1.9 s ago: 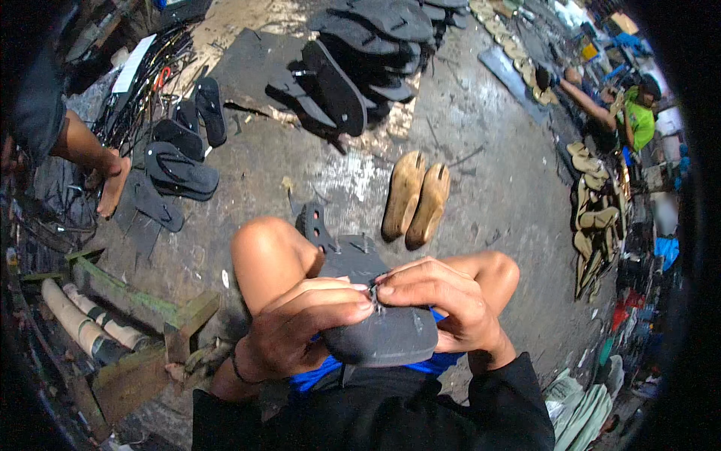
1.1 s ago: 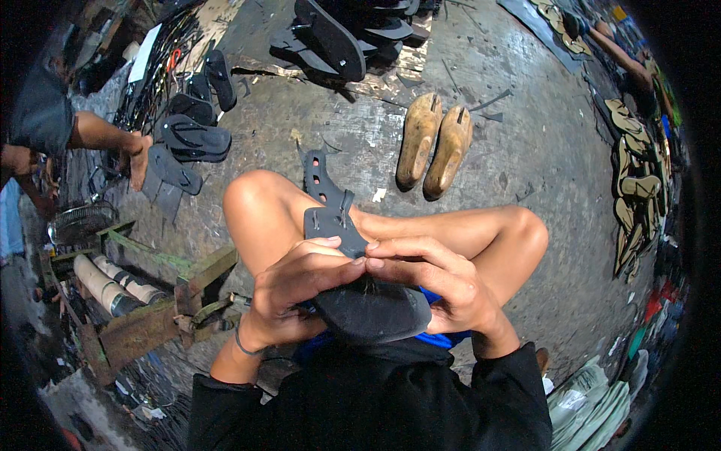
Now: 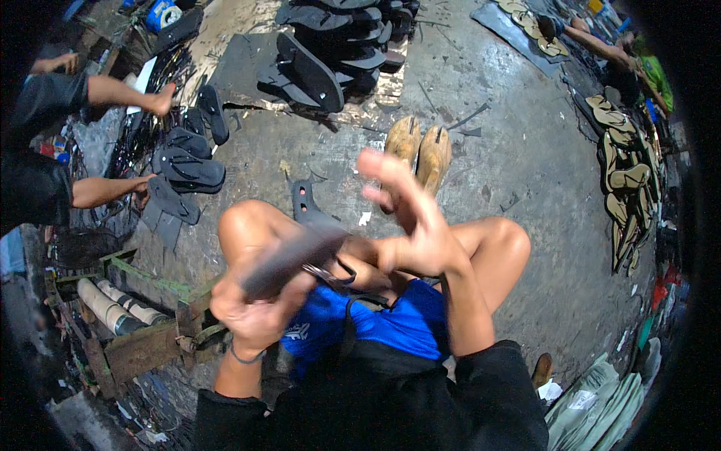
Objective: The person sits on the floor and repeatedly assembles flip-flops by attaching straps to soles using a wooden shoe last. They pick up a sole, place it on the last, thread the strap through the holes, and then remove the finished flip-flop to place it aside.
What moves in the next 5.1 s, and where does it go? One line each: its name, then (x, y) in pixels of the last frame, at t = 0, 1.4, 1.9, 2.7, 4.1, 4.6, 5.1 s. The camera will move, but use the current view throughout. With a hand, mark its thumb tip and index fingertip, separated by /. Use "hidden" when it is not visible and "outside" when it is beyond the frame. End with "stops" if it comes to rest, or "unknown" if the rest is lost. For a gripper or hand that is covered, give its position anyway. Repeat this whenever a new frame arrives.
brown flip-flop with black underside: (291, 262) (298, 280) (290, 261) (282, 257) (314, 238) (368, 282) (393, 295)
wooden shoe last: (400, 147) (319, 299) (332, 310) (276, 261) (322, 244) (358, 303) (385, 316)
left hand: (299, 277)/(288, 253) (278, 271)/(309, 252) (259, 271)/(311, 237) (263, 267)/(311, 235) (323, 260)/(311, 230) (322, 386)/(332, 278) (338, 431)/(334, 285)
right hand: (368, 232)/(376, 168) (368, 358)/(379, 305) (380, 359)/(389, 307) (316, 306)/(325, 266) (340, 315)/(367, 266) (392, 319)/(366, 314) (379, 344)/(350, 322)

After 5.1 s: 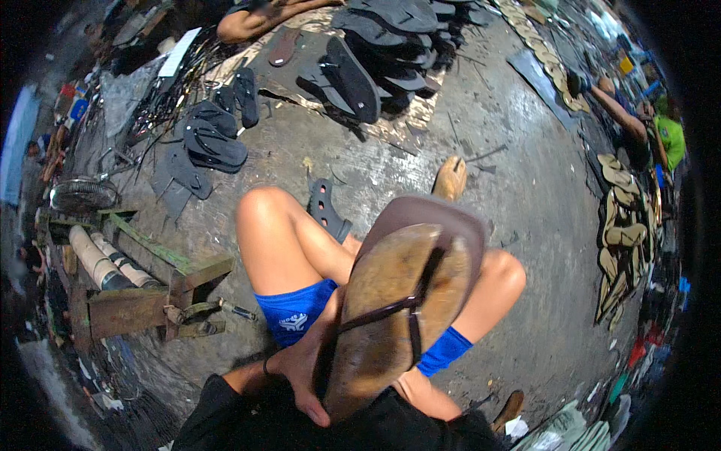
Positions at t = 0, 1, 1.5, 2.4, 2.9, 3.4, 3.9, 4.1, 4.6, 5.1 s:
brown flip-flop with black underside: (397, 299) (402, 324) (444, 303) (323, 229) (301, 200) (374, 248) (352, 200) (349, 199) (363, 209) (391, 241)
wooden shoe last: (389, 316) (427, 344) (434, 363) (355, 228) (410, 228) (401, 176) stops
left hand: (330, 422)/(348, 278) (368, 354)/(366, 371) (357, 344)/(387, 309) (292, 270)/(320, 209) (266, 172)/(323, 157) (336, 217)/(395, 223) (357, 240)/(353, 214) (357, 239)/(351, 212) (356, 247)/(364, 213) (385, 286)/(397, 249)
right hand: (373, 346)/(345, 322) (476, 369)/(438, 315) (443, 350)/(427, 298) (370, 288)/(392, 232) (434, 254)/(436, 235) (406, 201)/(401, 185) (389, 220)/(387, 204) (372, 238)/(371, 224) (437, 208)/(443, 204) (423, 192)/(417, 176)

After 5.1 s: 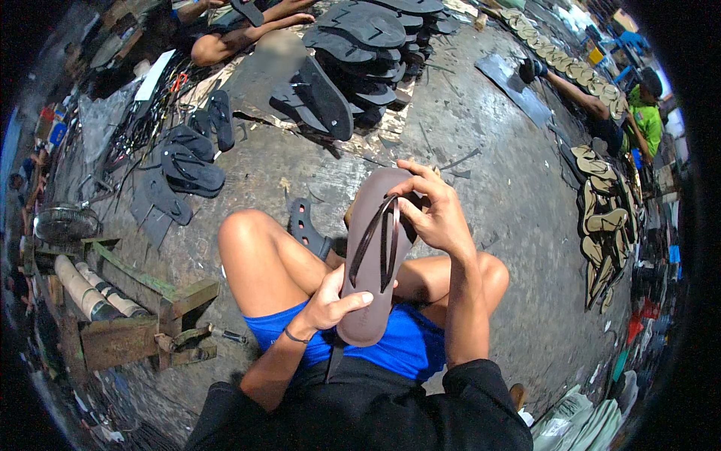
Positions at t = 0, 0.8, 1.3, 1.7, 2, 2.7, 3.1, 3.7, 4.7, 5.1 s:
brown flip-flop with black underside: (374, 255) (244, 113) (247, 119) stops
wooden shoe last: (419, 195) (419, 195) (419, 195) (419, 195) (419, 195) (419, 195) (419, 195) (428, 201) (400, 219) (400, 219)
black flip-flop with white sticker: (326, 97) (326, 97) (327, 95) (254, 108) (261, 146) (331, 302) (342, 314) (341, 312) (324, 241) (317, 238)
left hand: (373, 298)/(381, 262) (231, 121)/(228, 122) (326, 196)/(322, 175) (303, 180)/(309, 147) (338, 209)/(330, 178) (345, 342)/(351, 305) (339, 355)/(349, 327) (333, 316)/(334, 284) (343, 228)/(353, 223) (364, 224)/(369, 224)
right hand: (402, 204)/(396, 189) (381, 213)/(386, 201) (351, 132)/(359, 132) (359, 169)/(347, 173) (353, 217)/(364, 195) (374, 338)/(374, 311) (373, 353)/(371, 325) (410, 212)/(438, 205) (375, 247)/(386, 232) (384, 238)/(390, 232)

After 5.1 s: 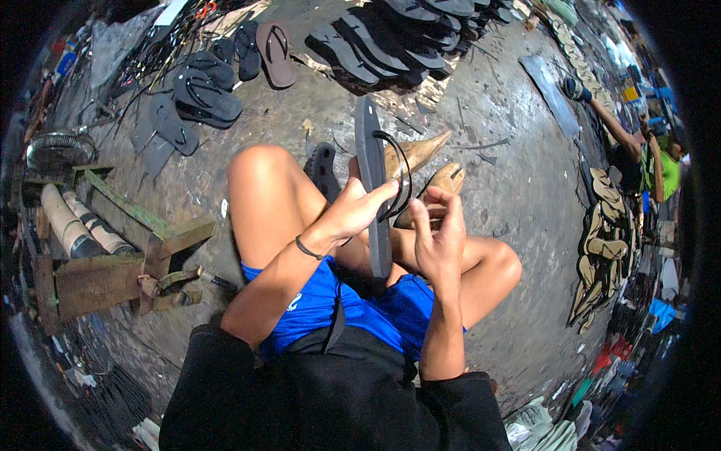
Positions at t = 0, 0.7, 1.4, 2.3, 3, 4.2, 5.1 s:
wooden shoe last: (440, 188) (421, 201) (430, 223) (332, 211) (403, 230) (465, 185) (465, 185)
black flip-flop with white sticker: (373, 186) (371, 175) (336, 173) (306, 207) (309, 167) (346, 191) (349, 176)
left hand: (398, 183)/(400, 185) (385, 172)/(389, 167) (321, 160)/(351, 146) (288, 209)/(344, 200) (264, 142)/(330, 132) (355, 183)/(377, 179) (354, 166)/(380, 158)
right hand: (417, 203)/(422, 198) (431, 178)/(431, 184) (461, 277)/(445, 243) (336, 266)/(367, 228) (419, 263)/(436, 236) (455, 215)/(467, 195) (405, 230)/(409, 227)

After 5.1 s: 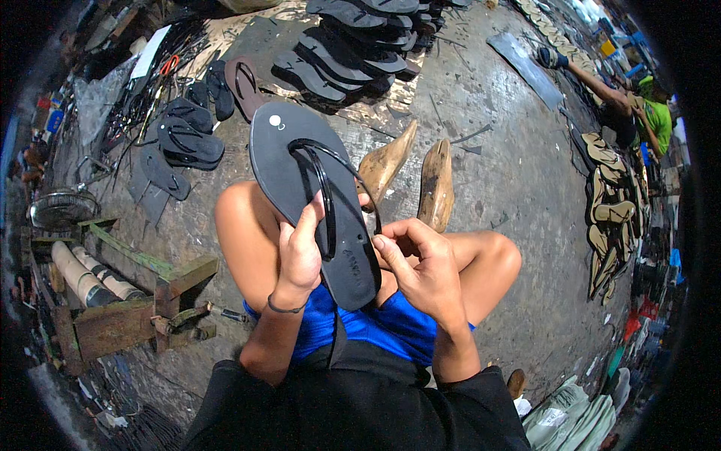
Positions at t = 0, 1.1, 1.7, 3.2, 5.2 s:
wooden shoe last: (435, 185) (435, 185) (435, 185) (435, 185) (422, 164)
black flip-flop with white sticker: (315, 201) (317, 200) (318, 203) (313, 211) (188, 141)
left hand: (316, 191)/(343, 177) (324, 203)/(344, 179) (317, 203)/(343, 182) (314, 205)/(340, 175) (347, 152)/(356, 128)
right hand: (379, 242)/(384, 238) (379, 251)/(384, 246) (367, 251)/(374, 242) (431, 179)/(446, 169) (376, 128)/(378, 133)

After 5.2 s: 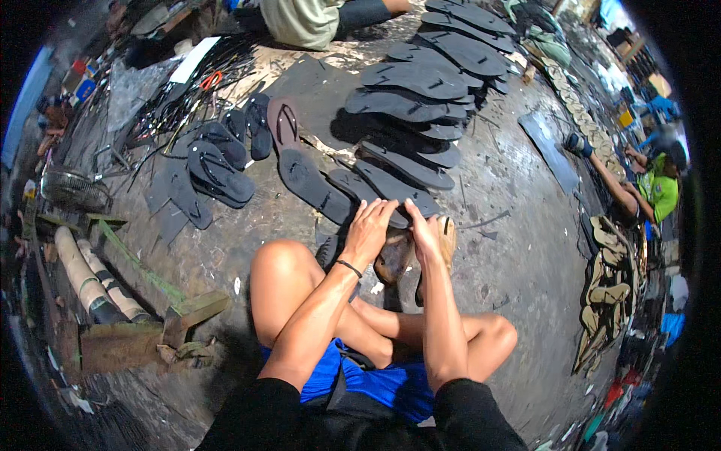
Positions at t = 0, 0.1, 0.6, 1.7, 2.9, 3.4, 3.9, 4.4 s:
wooden shoe last: (445, 241) (445, 241) (445, 241) (445, 241) (376, 362) (334, 334) (324, 316) (370, 326)
brown flip-flop with black underside: (360, 194) (360, 194) (398, 274) (362, 365) (326, 273) (316, 303) (313, 298) (376, 304)
left hand: (380, 222)/(393, 202) (378, 217)/(390, 205) (375, 310)/(379, 273) (334, 376)/(347, 361) (319, 281)/(353, 269) (277, 304)/(341, 290) (276, 293)/(337, 280) (348, 362)/(370, 296)
right hand: (411, 205)/(411, 208) (412, 189)/(414, 190) (427, 310)/(439, 260) (370, 387)/(371, 367) (394, 406)/(398, 367) (341, 389)/(370, 352) (333, 362)/(364, 331) (378, 349)/(413, 306)

